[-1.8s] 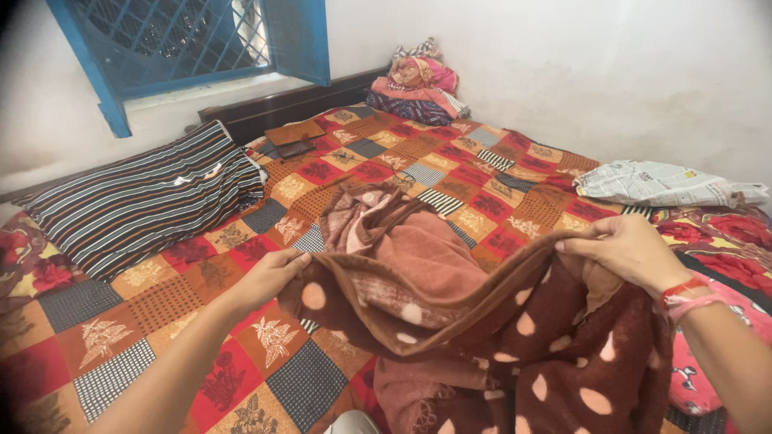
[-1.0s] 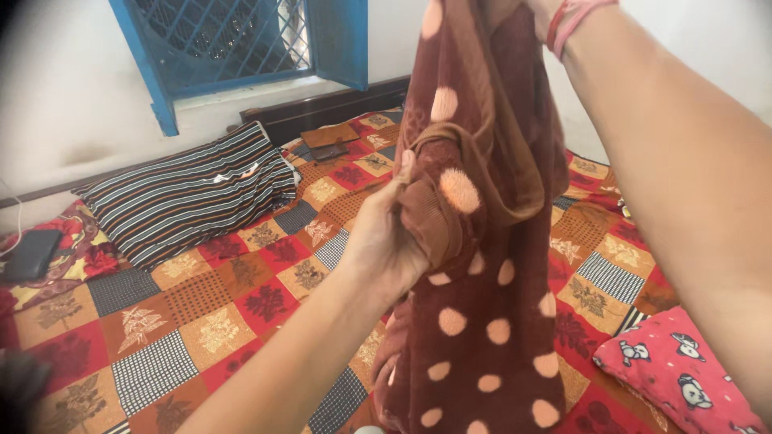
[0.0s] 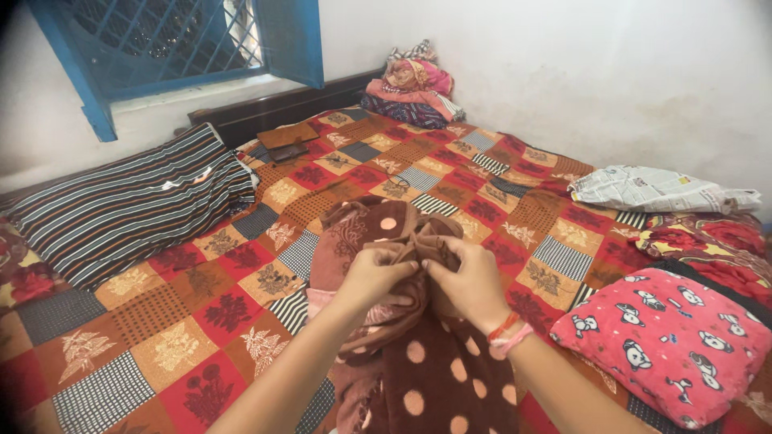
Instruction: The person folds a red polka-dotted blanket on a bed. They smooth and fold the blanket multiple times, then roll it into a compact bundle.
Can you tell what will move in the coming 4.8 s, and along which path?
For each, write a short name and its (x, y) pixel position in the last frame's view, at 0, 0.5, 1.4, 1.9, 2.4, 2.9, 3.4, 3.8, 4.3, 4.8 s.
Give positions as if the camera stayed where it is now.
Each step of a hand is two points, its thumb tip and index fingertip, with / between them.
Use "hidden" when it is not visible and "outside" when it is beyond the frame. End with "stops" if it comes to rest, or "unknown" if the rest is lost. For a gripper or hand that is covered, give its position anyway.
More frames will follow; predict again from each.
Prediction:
red-brown polka-dotted blanket: (413, 319) (407, 315) (399, 339) (401, 350) (403, 363) (403, 345) (404, 332) (402, 306) (402, 165) hidden
left hand: (413, 263)/(417, 265) (401, 301)/(403, 307) (396, 313)/(402, 326) (397, 333)/(407, 344) (420, 383)/(427, 333) (403, 362)/(399, 351) (411, 353)/(405, 348) (411, 347)/(406, 334) (424, 266)/(415, 246) unknown
right hand: (426, 262)/(426, 240) (419, 337)/(418, 297) (413, 353)/(410, 327) (396, 372)/(418, 333) (447, 341)/(459, 306) (465, 330)/(475, 310) (463, 325)/(462, 311) (462, 307)/(456, 284) (516, 111)/(490, 110) unknown

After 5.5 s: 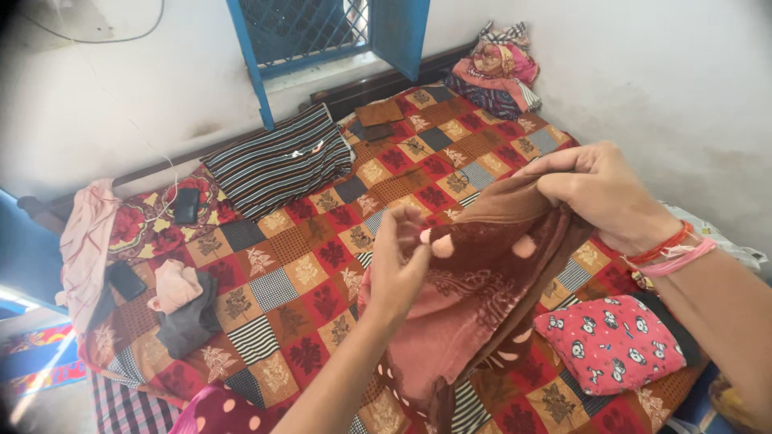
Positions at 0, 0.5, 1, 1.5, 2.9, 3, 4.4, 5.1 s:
red-brown polka-dotted blanket: (470, 295) (478, 315) (513, 325) (466, 303) (438, 359) (438, 359) (413, 370) (416, 369)
left hand: (429, 246)/(425, 218) (497, 237)/(495, 214) (547, 195)/(512, 199) (510, 161)/(479, 174) (383, 392)/(374, 351) (396, 389)/(386, 346) outside/(420, 387) (369, 406)/(370, 386)
right hand: (545, 189)/(515, 185) (576, 188)/(537, 188) (627, 126)/(579, 123) (606, 45)/(554, 56) (574, 263)/(574, 278) (567, 263)/(567, 278) (520, 283)/(511, 295) (531, 287)/(522, 300)

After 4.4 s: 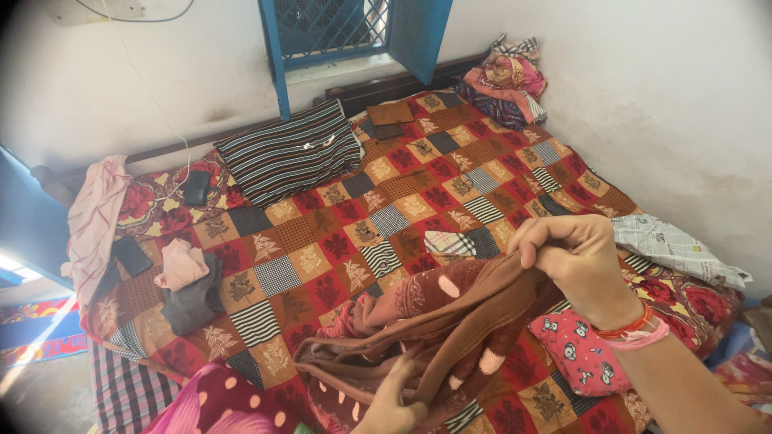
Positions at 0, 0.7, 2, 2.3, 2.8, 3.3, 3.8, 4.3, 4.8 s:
red-brown polka-dotted blanket: (428, 338) (432, 337) (437, 342) (437, 345) (440, 325) (432, 371) (432, 362) (484, 357) (506, 357)
left hand: (419, 406)/(429, 360) (380, 375)/(381, 357) (391, 351)/(377, 316) (384, 330)/(386, 307) (380, 285)/(384, 266) (463, 314)/(448, 271) (360, 382)/(366, 355) (293, 392)/(292, 361) (309, 418)/(315, 375)
right hand: (537, 254)/(530, 263) (548, 258)/(540, 268) (558, 266)/(550, 275) (571, 271)/(563, 278) (608, 240)/(592, 247) (466, 333)/(464, 294) (513, 356)/(505, 313) (612, 329)/(611, 283) (649, 320)/(658, 275)

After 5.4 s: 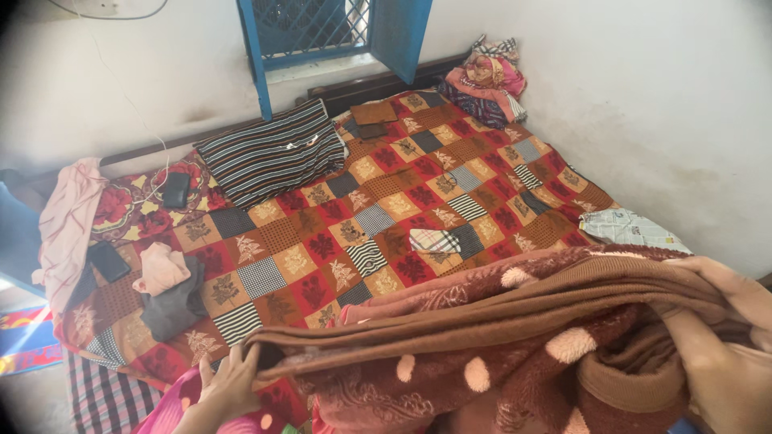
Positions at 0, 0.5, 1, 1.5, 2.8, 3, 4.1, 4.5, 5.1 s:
red-brown polka-dotted blanket: (513, 350) (502, 349) (507, 353) (504, 359) (502, 356) (505, 356) (399, 263) (351, 273) (346, 264)
left hand: (254, 402)/(254, 347) (295, 401)/(275, 336) (286, 397)/(293, 376) (287, 411)/(274, 384) (257, 379)/(243, 377) (253, 367)/(240, 367) (154, 208)/(146, 194) (128, 215)/(158, 196) (239, 166)/(213, 127)
right hand: (652, 297)/(663, 263) (623, 305)/(640, 268) (638, 303)/(646, 270) (640, 300)/(650, 267) (641, 287)/(653, 259) (651, 286)/(662, 260) (595, 109)/(629, 83) (507, 115)/(526, 110) (482, 99)/(481, 116)

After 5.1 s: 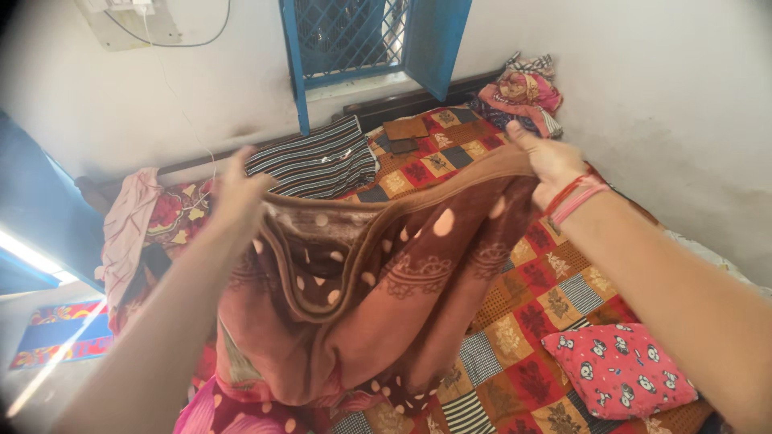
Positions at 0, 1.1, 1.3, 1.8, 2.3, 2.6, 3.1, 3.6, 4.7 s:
red-brown polka-dotted blanket: (368, 283) (385, 326) (386, 302) (389, 215) (352, 305) (350, 311) (349, 317) (349, 319) (359, 316)
left hand: (271, 184)/(250, 147) (422, 244)/(415, 228) (416, 205)/(409, 189) (316, 65)/(292, 50) (335, 230)/(322, 202) (330, 245)/(315, 216) (307, 259)/(290, 230) (315, 263)/(297, 233) (337, 233)/(319, 212)
right hand: (511, 122)/(510, 139) (417, 318)/(410, 290) (439, 287)/(434, 271) (456, 198)/(449, 166) (421, 329)/(418, 302) (403, 350)/(400, 320) (385, 387)/(386, 341) (403, 373)/(406, 341) (426, 347)/(428, 311)

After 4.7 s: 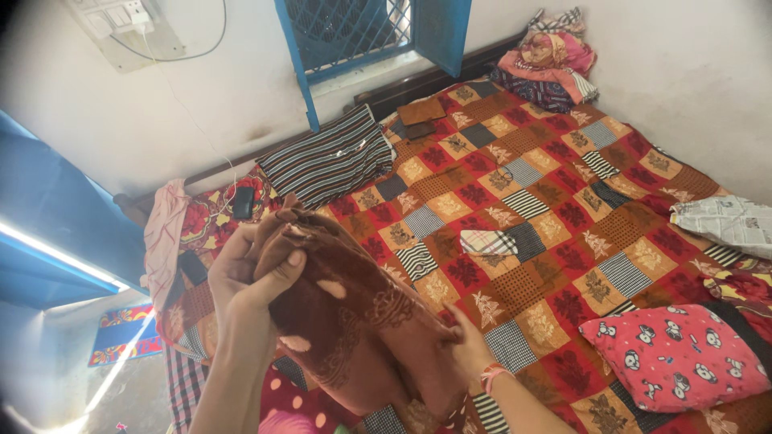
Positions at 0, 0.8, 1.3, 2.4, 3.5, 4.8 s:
red-brown polka-dotted blanket: (356, 325) (333, 335) (343, 341) (342, 275) (386, 356) (364, 292)
left hand: (299, 255)/(280, 233) (269, 295)/(257, 267) (287, 310)/(279, 273) (178, 224)/(68, 176) (393, 277)/(388, 246) (265, 172)/(259, 149)
right hand: (442, 348)/(442, 309) (409, 396)/(405, 367) (405, 362)/(402, 328) (491, 198)/(494, 180) (401, 274)/(394, 240) (439, 301)/(435, 268)

